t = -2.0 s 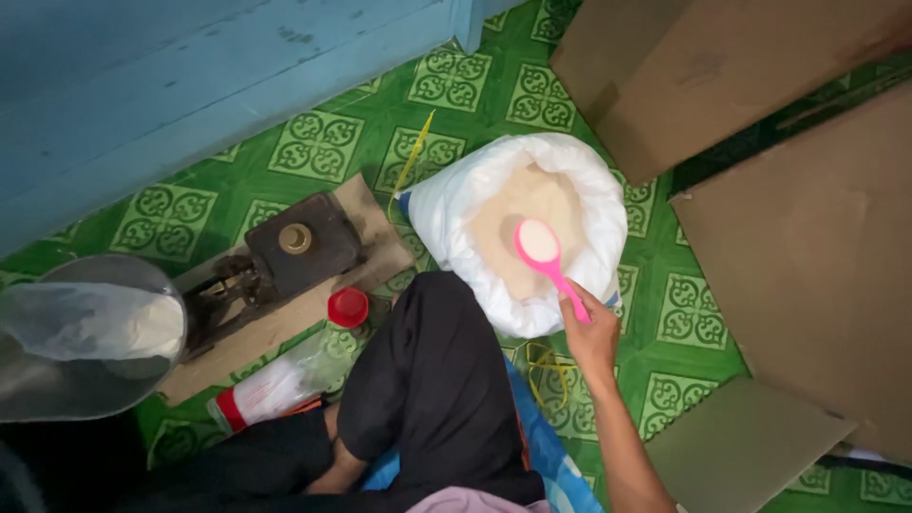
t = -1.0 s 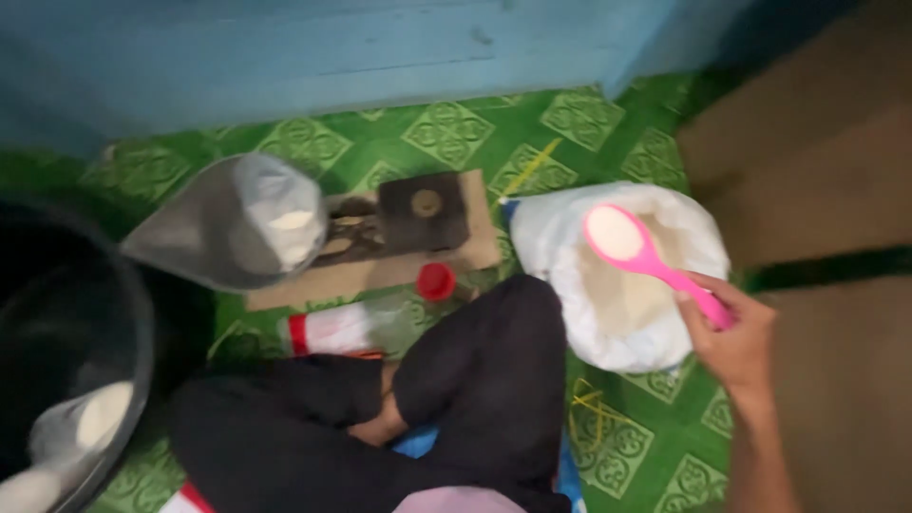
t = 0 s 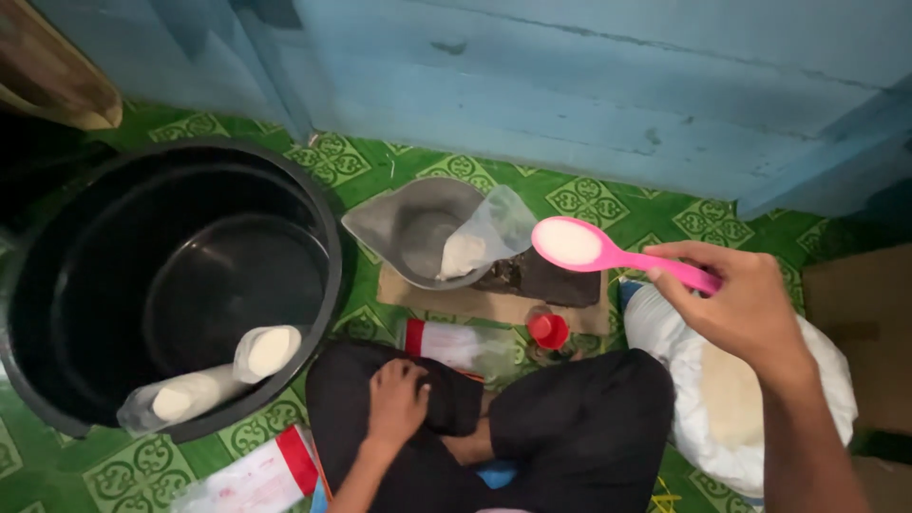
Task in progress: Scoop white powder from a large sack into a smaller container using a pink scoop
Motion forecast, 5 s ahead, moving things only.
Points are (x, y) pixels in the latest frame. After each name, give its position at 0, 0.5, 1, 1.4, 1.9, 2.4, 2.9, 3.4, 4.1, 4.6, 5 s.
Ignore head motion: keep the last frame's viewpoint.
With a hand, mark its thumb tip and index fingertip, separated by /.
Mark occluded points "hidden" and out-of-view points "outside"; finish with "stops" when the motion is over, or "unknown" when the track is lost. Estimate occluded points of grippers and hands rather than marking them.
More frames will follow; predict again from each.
pink plastic scoop: (613, 258) (561, 229) (538, 215) (530, 217) (520, 217) (519, 218) (515, 221) (513, 222) (524, 220) (512, 227) (522, 225)
left hand: (427, 391)/(422, 379) (436, 356)/(427, 350) (432, 345)/(427, 340) stops
right hand: (655, 272)/(651, 256) (601, 240)/(589, 229) (566, 223)/(566, 213) (555, 225)/(555, 211) (543, 220)/(550, 216) (540, 220)/(549, 218) (536, 228)/(536, 218) (534, 231)/(530, 218) (536, 232)/(539, 215) (525, 239)/(527, 229) (537, 238)/(537, 226)

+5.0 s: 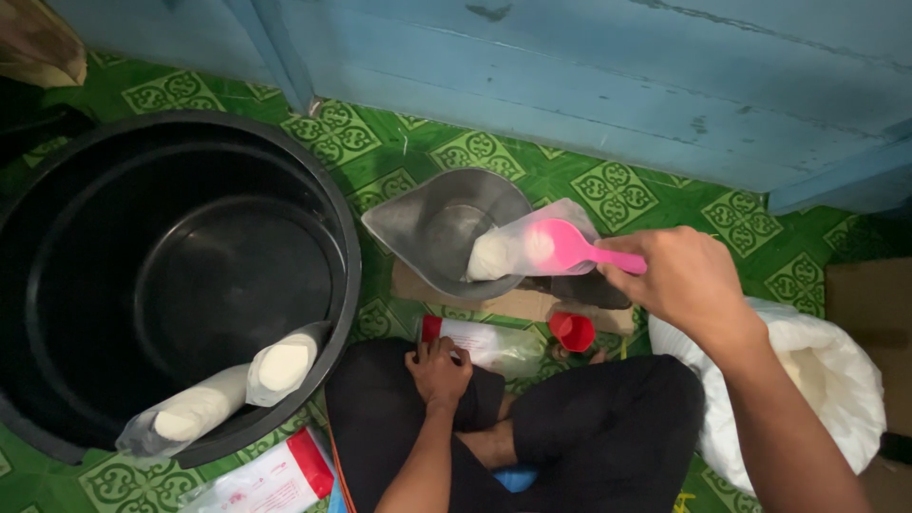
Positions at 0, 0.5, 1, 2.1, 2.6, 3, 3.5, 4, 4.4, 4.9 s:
pink plastic scoop: (587, 252) (581, 255) (636, 261) (828, 453) (807, 362) (793, 395) (839, 451) (787, 404) (815, 430) (819, 443)
left hand: (453, 348)/(453, 351) (454, 348)/(453, 350) (457, 350)/(455, 349) (477, 361)/(472, 367) (481, 362)/(473, 364) (478, 360)/(474, 364) (476, 358)/(472, 365) (482, 359)/(478, 362) (489, 362)/(484, 369) (469, 360)/(465, 366)
right hand: (608, 271)/(604, 253) (602, 276)/(593, 270) (667, 284)/(662, 259) (826, 494)/(823, 475) (803, 397)/(799, 385) (805, 437)/(793, 422) (834, 505)/(833, 466) (781, 440)/(775, 414) (821, 465)/(812, 443) (826, 480)/(821, 466)

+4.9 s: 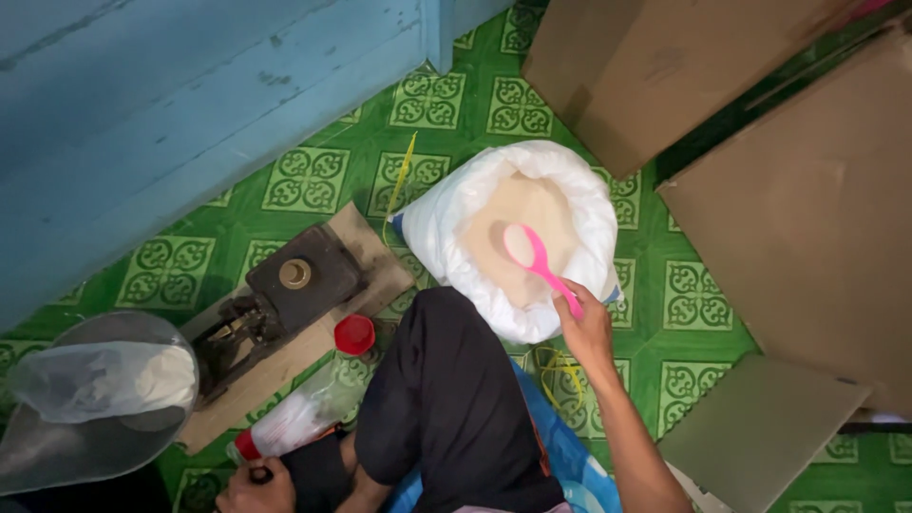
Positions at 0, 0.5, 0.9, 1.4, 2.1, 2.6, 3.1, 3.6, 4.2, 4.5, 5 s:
pink plastic scoop: (540, 266) (535, 270) (536, 269) (548, 272) (548, 268) (477, 252) (179, 353) (53, 396) outside outside outside
left hand: (253, 467)/(258, 473) (253, 463)/(259, 470) (256, 463)/(260, 470) (253, 464)/(260, 473) (253, 465)/(257, 472) (249, 469)/(251, 476) (249, 470)/(240, 473) (239, 472)/(237, 469) stops
right hand: (558, 295)/(559, 279) (554, 295)/(552, 283) (556, 296)/(555, 283) (558, 302)/(562, 280) (567, 296)/(574, 282) (523, 269)/(523, 249) (222, 347)/(216, 323) (74, 390)/(85, 368) (2, 427)/(36, 392) outside/(35, 395) outside/(33, 399)

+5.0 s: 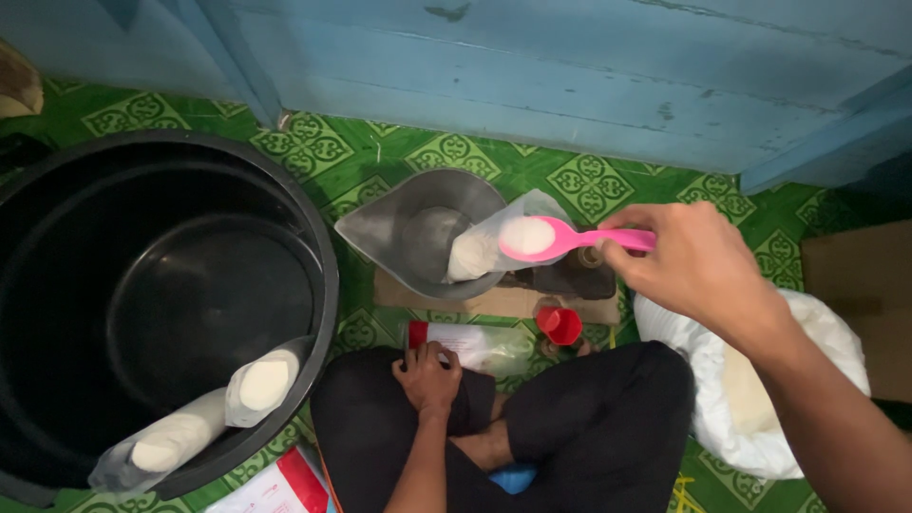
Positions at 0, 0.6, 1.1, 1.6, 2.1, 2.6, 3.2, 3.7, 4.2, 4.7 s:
pink plastic scoop: (574, 238) (568, 234) (578, 231) (571, 235) (560, 236) (580, 236) (825, 308) (832, 439) (773, 423) (758, 402)
left hand: (441, 352)/(439, 348) (439, 351)/(438, 348) (440, 351)/(438, 349) (440, 352)/(440, 352) (439, 351)/(441, 353) (441, 351)/(441, 355) (449, 355)/(445, 357) (457, 363)/(452, 366) (464, 366)/(458, 372) (453, 364)/(448, 366)
right hand: (613, 246)/(606, 235) (597, 244)/(597, 227) (608, 245)/(607, 221) (599, 251)/(599, 228) (585, 257)/(580, 236) (604, 257)/(605, 241) (864, 344)/(864, 323) (845, 470)/(844, 452) (747, 460)/(762, 440) (754, 424)/(748, 403)

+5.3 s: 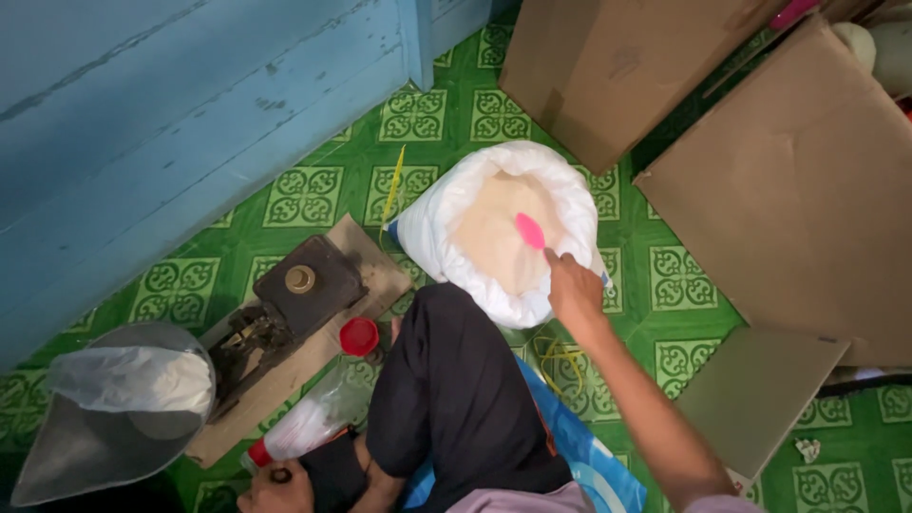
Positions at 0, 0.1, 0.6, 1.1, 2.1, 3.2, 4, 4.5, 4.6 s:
pink plastic scoop: (540, 244) (543, 230) (535, 186) (524, 205) (497, 184) (526, 266) (523, 247) (521, 261) (518, 261)
right hand: (566, 287)/(548, 251) (562, 270)/(550, 238) (538, 210)/(540, 191) (535, 240)/(534, 233) (515, 210)/(505, 195) (537, 292)/(536, 274) (542, 264)/(535, 250) (542, 282)/(543, 271) (540, 280)/(540, 271)

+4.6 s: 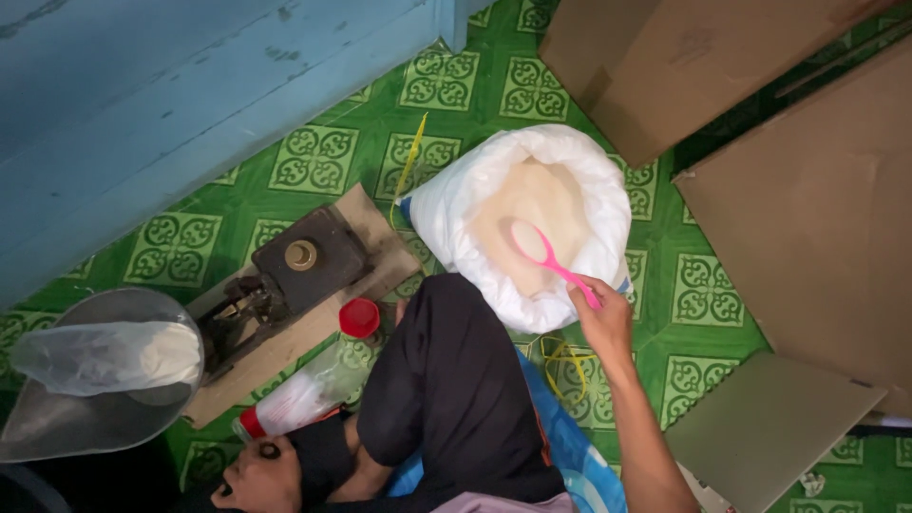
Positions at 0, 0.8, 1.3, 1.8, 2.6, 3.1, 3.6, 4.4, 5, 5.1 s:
pink plastic scoop: (550, 262) (552, 263) (558, 260) (551, 249) (243, 340) (82, 384) (48, 412) outside stops
left hand: (262, 441)/(265, 448) (263, 444)/(267, 447) (266, 442)/(269, 450) (311, 438)/(295, 441) outside unknown
right hand: (572, 287)/(573, 276) (574, 288)/(576, 274) (572, 292)/(580, 273) (578, 280)/(583, 259) (293, 346)/(278, 319) (120, 389)/(110, 362) (67, 414)/(75, 379) outside outside outside

